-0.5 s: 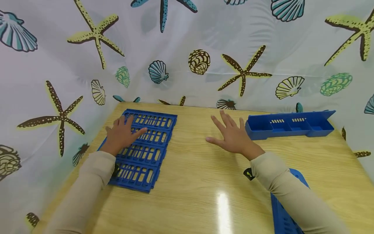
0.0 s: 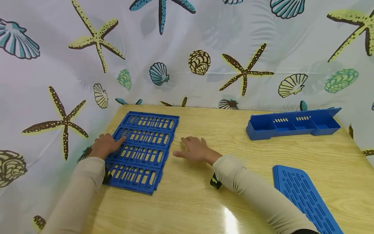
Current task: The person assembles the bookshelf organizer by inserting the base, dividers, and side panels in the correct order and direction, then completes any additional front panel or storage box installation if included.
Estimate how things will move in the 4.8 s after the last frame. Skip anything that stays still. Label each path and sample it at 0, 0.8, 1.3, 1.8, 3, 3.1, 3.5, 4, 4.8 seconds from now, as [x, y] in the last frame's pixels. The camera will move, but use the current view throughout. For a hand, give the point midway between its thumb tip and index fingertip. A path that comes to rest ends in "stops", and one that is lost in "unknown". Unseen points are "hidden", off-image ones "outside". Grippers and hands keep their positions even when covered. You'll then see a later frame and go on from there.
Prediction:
blue slotted base panel: [144, 149] [143, 147] [144, 146] [171, 153] [211, 172] [211, 172] [211, 173] [213, 177] [214, 178]
blue L-shaped perforated divider: [309, 207] [309, 207] [309, 207] [309, 207] hidden hidden [316, 217] [301, 136] [280, 125]
left hand: [122, 137] [118, 144] [118, 144] [144, 149] [201, 161] [201, 160] [200, 162] [200, 171] [198, 174]
right hand: [179, 143] [166, 149] [169, 147] [203, 154] unknown

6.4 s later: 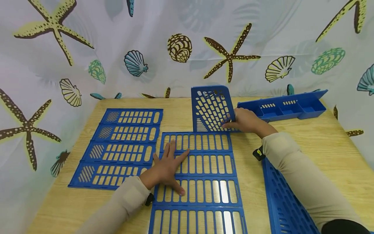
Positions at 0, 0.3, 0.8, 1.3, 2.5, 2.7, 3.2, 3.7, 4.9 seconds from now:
blue L-shaped perforated divider: [215, 114] [216, 114] [203, 116] [181, 116] [177, 107] stops
blue L-shaped perforated divider: [289, 208] [289, 208] [289, 208] [289, 208] [300, 213] [302, 213] [301, 210] [307, 185] [270, 133]
left hand: [187, 165] [177, 157] unknown
right hand: [222, 126] [226, 130] [213, 128] [198, 128] [313, 213] [315, 214] [319, 207] [319, 188] [288, 145]

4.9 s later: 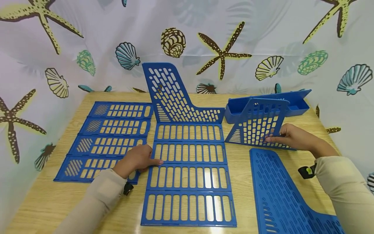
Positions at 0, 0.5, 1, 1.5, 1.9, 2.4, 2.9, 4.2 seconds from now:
blue slotted base panel: [189, 164] [189, 165] [190, 164] [189, 165] [189, 164] [189, 164] [190, 161] [198, 171]
blue L-shaped perforated divider: [259, 128] [260, 130] [256, 128] [234, 122] [216, 120] [185, 123] [180, 119] [186, 125]
left hand: [159, 161] [159, 161] [159, 160] [159, 160] [159, 161] [159, 161] [159, 161] [167, 156]
right hand: [274, 141] [274, 142] [271, 141] [237, 137] [222, 134] [201, 135] [198, 134] [217, 143]

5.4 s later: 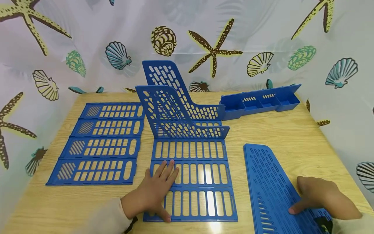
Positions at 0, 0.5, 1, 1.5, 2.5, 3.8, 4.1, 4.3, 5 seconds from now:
blue slotted base panel: [189, 161] [188, 153] [188, 154] [188, 154] [188, 153] stops
blue L-shaped perforated divider: [276, 196] [283, 192] [261, 143] [254, 136] [219, 139] [162, 131] stops
blue L-shaped perforated divider: hidden hidden [277, 196] [277, 196] [277, 196] [277, 196] [278, 194] [280, 195] [277, 155]
left hand: [178, 190] [179, 181] [182, 179] [179, 177] [154, 167] [155, 171] [157, 177] [154, 179] [154, 182]
right hand: [290, 196] [300, 189] [271, 151] [262, 144] [264, 147] [249, 154] [293, 202] [295, 200] [290, 166]

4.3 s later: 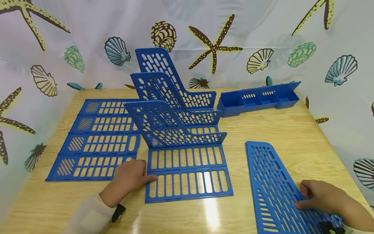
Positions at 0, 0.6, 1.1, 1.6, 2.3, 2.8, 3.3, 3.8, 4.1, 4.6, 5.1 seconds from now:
blue L-shaped perforated divider: [279, 191] [277, 152] [272, 158] [264, 151] [239, 157] [221, 152] [197, 148] [167, 153] [164, 150] [163, 153] [162, 147]
blue L-shaped perforated divider: hidden [277, 193] [277, 193] [277, 193] [277, 193] [277, 193] [277, 193] [277, 193] [277, 193] [277, 193] [281, 180]
left hand: [154, 176] [154, 179] [154, 182] [154, 182] [155, 184] [153, 187] [153, 186] [154, 186] [159, 182] [155, 187] [153, 192]
right hand: [294, 196] [289, 162] [270, 159] [262, 156] [276, 156] [263, 161] [249, 165] [232, 165] [228, 164] [229, 163] unknown

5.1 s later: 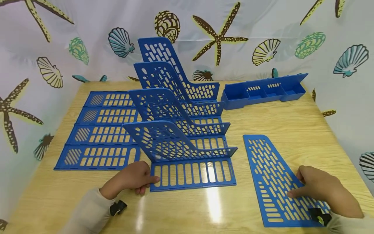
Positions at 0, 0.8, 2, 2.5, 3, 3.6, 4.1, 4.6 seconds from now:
blue slotted base panel: [188, 137] [190, 134] [191, 134] [191, 133] [190, 134] [190, 135] [191, 134] [214, 127]
blue L-shaped perforated divider: [171, 67] [171, 67] [171, 67] [171, 67] [171, 67] [171, 67] [175, 60] [169, 65]
blue L-shaped perforated divider: [167, 88] [167, 88] [167, 88] [167, 88] [167, 88] [167, 88] [172, 78] [171, 85]
blue L-shaped perforated divider: [166, 113] [166, 113] [166, 113] [166, 113] [166, 113] [166, 113] [169, 101] [172, 108]
blue L-shaped perforated divider: [282, 174] [290, 156] [284, 164] [245, 173] [211, 181] [162, 169] [163, 170] [163, 191]
left hand: [157, 182] [156, 175] [157, 174] [158, 174] [157, 174] [154, 178] [141, 128] [124, 136]

